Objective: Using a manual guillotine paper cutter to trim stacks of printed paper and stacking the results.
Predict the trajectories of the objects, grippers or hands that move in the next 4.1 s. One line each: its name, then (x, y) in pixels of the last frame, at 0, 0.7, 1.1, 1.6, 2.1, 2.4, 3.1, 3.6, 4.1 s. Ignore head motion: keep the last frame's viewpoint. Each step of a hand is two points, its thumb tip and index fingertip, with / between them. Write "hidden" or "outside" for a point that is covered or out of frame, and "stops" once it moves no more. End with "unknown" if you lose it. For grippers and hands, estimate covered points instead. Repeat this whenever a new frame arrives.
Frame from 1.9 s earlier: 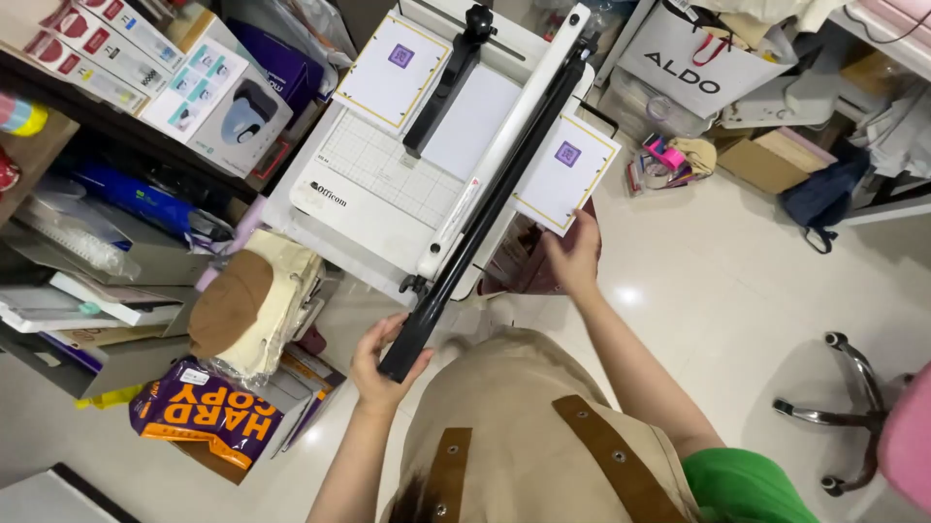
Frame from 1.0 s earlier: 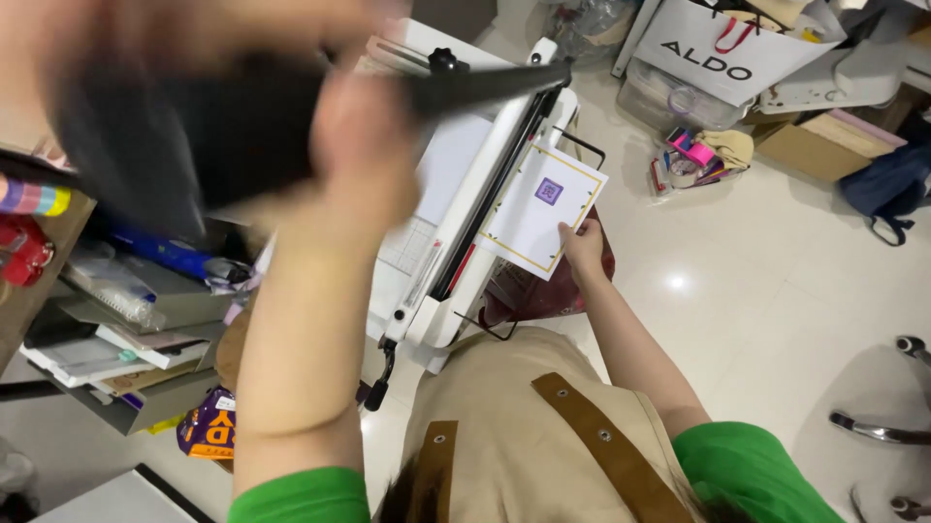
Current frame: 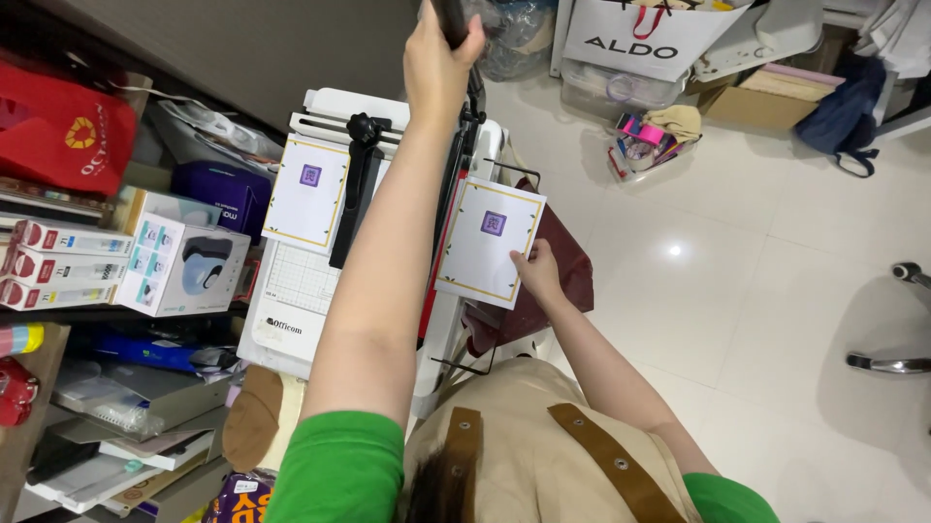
black paper cutter lever: (457, 32) (462, 90) stops
small yellow-bordered printed paper stack: (490, 241) (513, 247) (331, 317) (299, 323) (300, 306) stops
black clamp crank handle: (359, 431) (359, 431) (359, 431) (359, 431) (389, 410) (370, 425) (364, 406) (360, 421) (361, 411)
left hand: (476, 21)/(450, 4) (427, 263)/(406, 233) (291, 344)/(275, 306) (281, 328)/(273, 310) (343, 380)/(327, 342) (377, 455)/(350, 365) (353, 411)/(357, 360) (349, 359)/(364, 345) (397, 217)/(404, 192)
right hand: (514, 251)/(524, 249) (536, 262)/(547, 241) (344, 338)/(374, 286) (335, 396)/(335, 368) (391, 394)/(389, 390) (378, 383)/(375, 383) (373, 422)/(403, 401) (391, 417)/(407, 419) (340, 415)/(343, 420)

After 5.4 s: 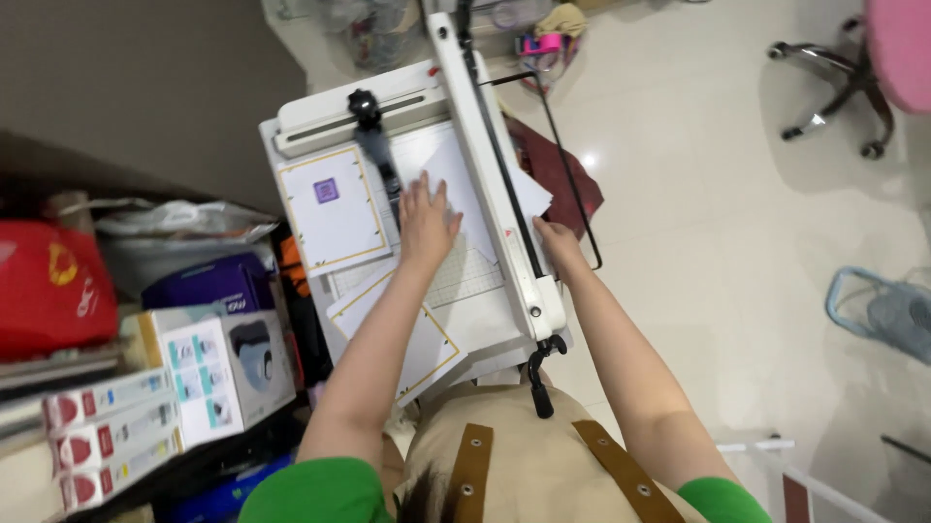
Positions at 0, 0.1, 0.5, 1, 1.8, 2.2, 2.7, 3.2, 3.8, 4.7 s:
small yellow-bordered printed paper stack: (400, 334) (400, 334) (402, 332) (396, 337) (272, 386) (386, 338) (387, 354) (411, 332) (396, 329) (403, 350)
small plain white paper stack: (473, 186) (464, 193) (561, 181) (542, 162) (378, 342) (368, 286) (357, 298) hidden hidden hidden
left hand: (458, 220)/(440, 185) (444, 254)/(428, 229) (394, 380)/(374, 388) (384, 389)/(380, 380) (269, 459)/(252, 450) (366, 391)/(358, 384) (377, 378)/(363, 380) (365, 383)/(361, 368) (376, 371)/(349, 362) (372, 387)/(353, 375)
right hand: (527, 216)/(540, 224) (522, 212)/(532, 217) (606, 177)/(615, 172) (626, 146)/(636, 127) (399, 399)/(395, 401) (447, 390)/(460, 364) (414, 386)/(421, 337) (428, 330)/(424, 310) (434, 327)/(427, 307) (429, 343)/(429, 319)

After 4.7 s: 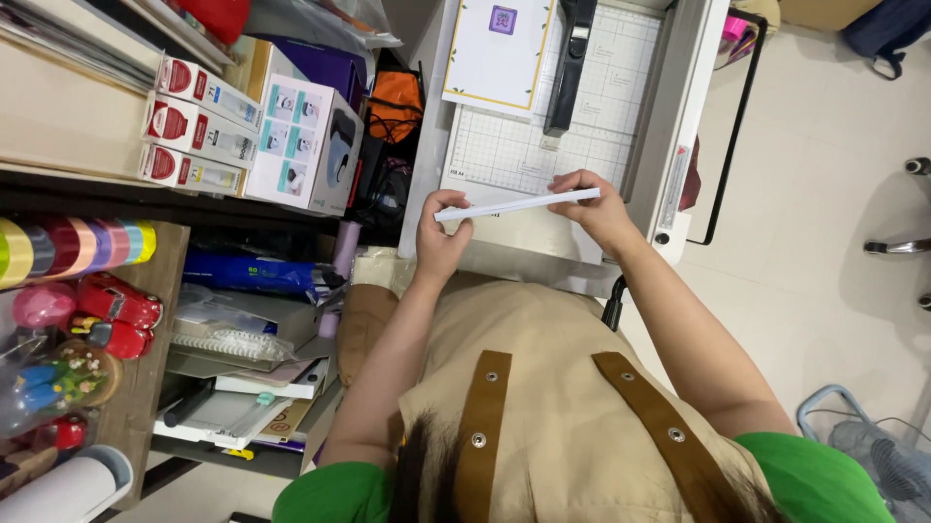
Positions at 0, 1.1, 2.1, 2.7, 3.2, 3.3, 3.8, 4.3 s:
small yellow-bordered printed paper stack: (516, 205) (515, 196) (455, 190) (464, 180) (467, 174) (466, 177) (456, 171) (456, 171)
left hand: (467, 224)/(461, 200) (471, 215)/(462, 206) (441, 217)/(413, 221) (451, 218)/(420, 226) (456, 207)/(424, 227) (452, 206)/(423, 229) (619, 234)/(613, 227) (783, 290)/(783, 277)
right hand: (543, 213)/(554, 189) (554, 199)/(557, 181) (484, 131)/(471, 112) (553, 177)/(552, 156) (565, 238)/(567, 217) (569, 248)/(570, 226) (711, 300)/(707, 290) (821, 374)/(808, 363)

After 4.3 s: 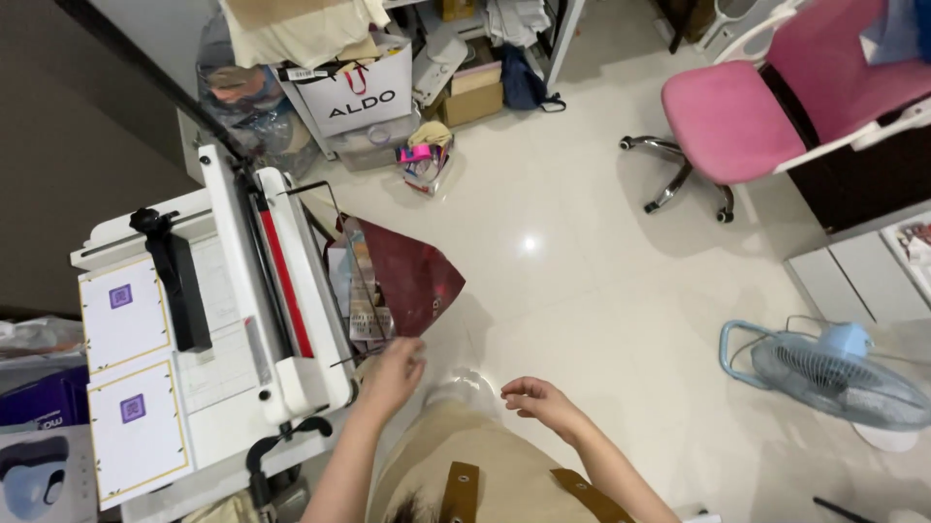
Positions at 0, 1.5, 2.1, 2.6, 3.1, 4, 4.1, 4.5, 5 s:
large full-sheet printed paper stack: hidden outside outside outside outside (465, 250) (439, 295) (365, 372) (63, 500)
left hand: (420, 357)/(422, 344) (415, 82)/(407, 83) (439, 114)/(428, 118) (446, 123)/(435, 127) (445, 119)/(434, 123) (494, 301)/(481, 298) (482, 326)/(474, 318) (379, 465)/(343, 474) outside
right hand: (507, 399)/(502, 394) outside outside outside outside (392, 225)/(381, 230) (375, 252)/(363, 254) (296, 341)/(284, 351) (125, 442)/(108, 435)

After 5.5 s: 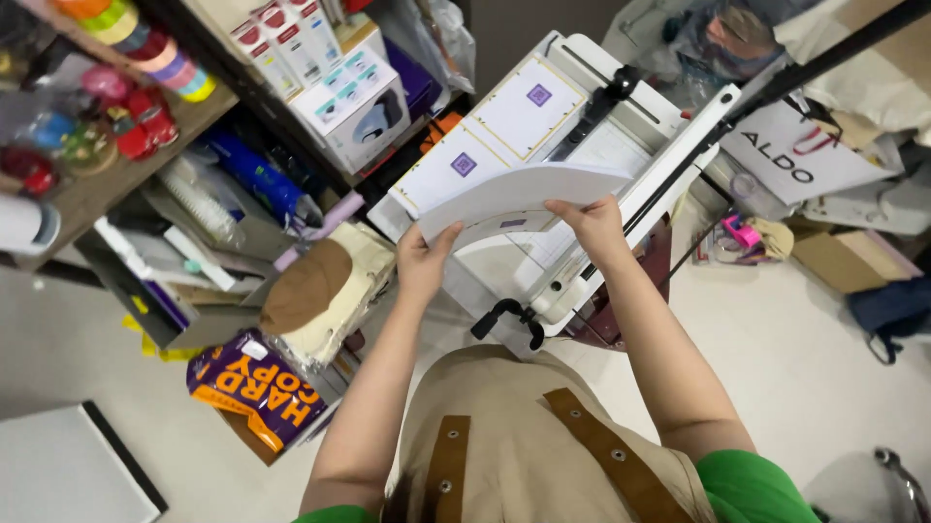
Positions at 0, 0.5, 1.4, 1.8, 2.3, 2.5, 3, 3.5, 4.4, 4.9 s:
large full-sheet printed paper stack: (516, 199) (512, 201) (535, 197) (529, 195) (529, 192) (534, 198) (537, 196) (532, 219) (557, 211) (568, 213)
left hand: (459, 225)/(451, 216) (477, 214)/(456, 185) (474, 211)/(457, 175) (474, 203)/(456, 162) (465, 191)/(466, 176) (465, 194)/(469, 188) (470, 212)/(483, 200) (469, 218)/(476, 203) (604, 146)/(611, 134) (604, 152)/(618, 144)
right hand: (543, 203)/(551, 183) (535, 207)/(543, 183) (547, 209)/(564, 198) (540, 207)/(577, 163) (554, 200)/(569, 195) (553, 202)/(565, 199) (551, 183)/(607, 139) (529, 213)/(518, 203) (491, 283)/(488, 288) (500, 278)/(524, 275)

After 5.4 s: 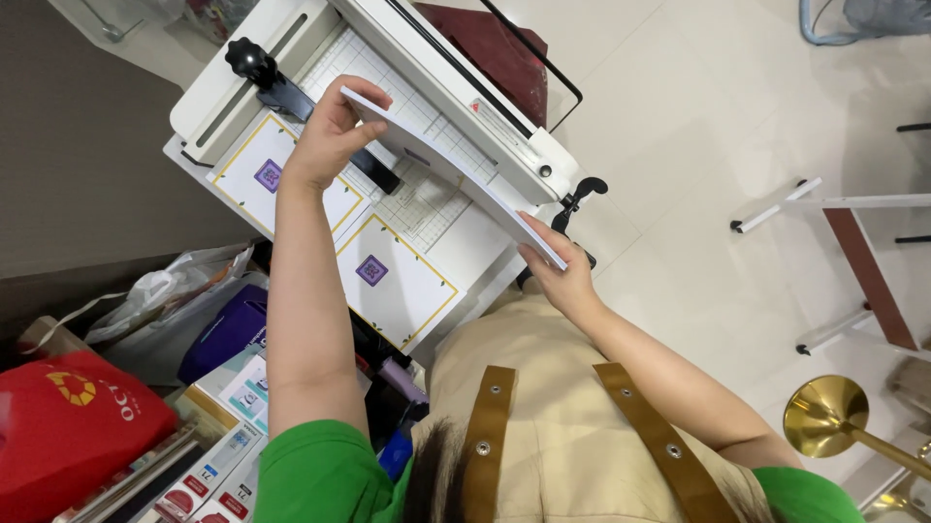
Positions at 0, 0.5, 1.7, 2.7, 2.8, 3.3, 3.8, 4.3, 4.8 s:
large full-sheet printed paper stack: (454, 171) (450, 176) (431, 154) (448, 149) (448, 153) (451, 162) (478, 173) (444, 137) (432, 141)
left hand: (385, 124)/(377, 104) (380, 126)/(374, 104) (387, 131)/(375, 105) (379, 127)/(357, 100) (384, 129)/(365, 107) (402, 133)/(392, 125) (384, 146)/(362, 122) (345, 72)/(331, 66) (357, 82)/(335, 73)
right hand: (524, 247)/(518, 217) (529, 249)/(535, 207) (463, 192)/(461, 151) (516, 206)/(510, 202) (512, 206)/(505, 196) (462, 229)/(462, 137) (518, 157)/(497, 144) (540, 205)/(545, 223) (520, 222)/(515, 221)

